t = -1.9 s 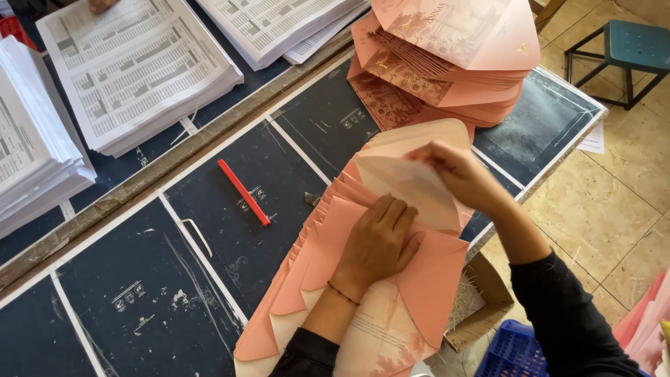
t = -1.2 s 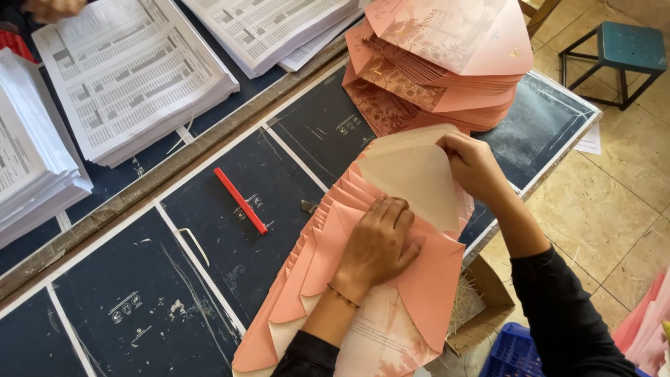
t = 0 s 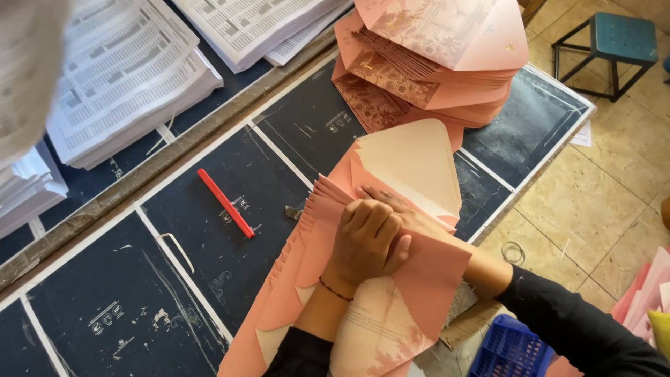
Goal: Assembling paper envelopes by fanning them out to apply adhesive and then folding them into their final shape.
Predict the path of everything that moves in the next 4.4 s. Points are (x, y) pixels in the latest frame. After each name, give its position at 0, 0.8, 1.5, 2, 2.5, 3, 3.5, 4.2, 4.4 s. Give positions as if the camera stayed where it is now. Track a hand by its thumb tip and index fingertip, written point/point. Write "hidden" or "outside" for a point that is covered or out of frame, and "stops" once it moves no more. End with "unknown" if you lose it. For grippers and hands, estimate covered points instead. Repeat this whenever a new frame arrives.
bundle of pink envelopes: (351, 270) (353, 261) (350, 258) (352, 259) (353, 261) (353, 273) outside outside (240, 332)
left hand: (409, 241)/(395, 228) (414, 226)/(400, 216) (422, 202)/(411, 194) (421, 207)/(409, 200) (433, 213)/(419, 203) (428, 242)/(416, 232) outside/(326, 371) outside outside
right hand: (381, 214)/(367, 205) (385, 198)/(370, 175) (425, 148)/(408, 143) (434, 162)/(417, 146) (412, 160)/(390, 145) (407, 197)/(414, 187) (354, 337)/(341, 265) outside/(318, 311) (334, 325)/(330, 301)

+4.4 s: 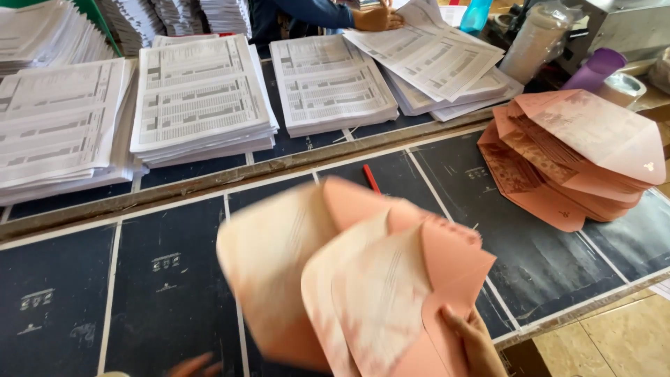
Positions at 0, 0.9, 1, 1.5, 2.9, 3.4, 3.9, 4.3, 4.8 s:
bundle of pink envelopes: (358, 285) (336, 319) (337, 309) (327, 273) (342, 315) (348, 332) (360, 306) (326, 287) (319, 288)
left hand: (278, 373)/(266, 357) (268, 292)/(283, 285) (284, 334)/(256, 273) (286, 296)/(274, 261) outside/(241, 299) (291, 350)/(265, 310) (297, 348)/(270, 308) (292, 337)/(272, 335) (298, 341)/(274, 329)
right hand: (443, 309)/(438, 294) (406, 351)/(397, 238) (398, 344)/(385, 245) (361, 276)/(376, 253) (389, 348)/(406, 275) unknown

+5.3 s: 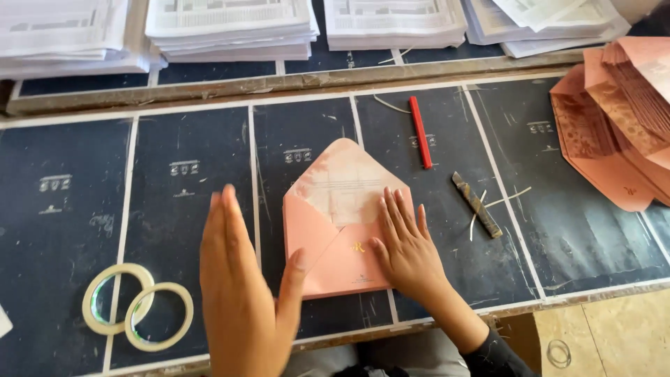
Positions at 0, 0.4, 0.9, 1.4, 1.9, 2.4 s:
bundle of pink envelopes: (348, 225) (349, 227) (349, 226) (350, 225) (358, 224) (371, 258)
left hand: (304, 256)/(242, 203) (376, 250)/(359, 206) (311, 234)/(298, 196) (322, 245)/(277, 223) (327, 253)/(297, 225) (345, 281)/(294, 226)
right hand: (372, 237)/(382, 196) (385, 240)/(382, 201) (384, 241)/(378, 201) (381, 228)/(396, 184) (411, 220)/(429, 189) (427, 261)/(425, 233)

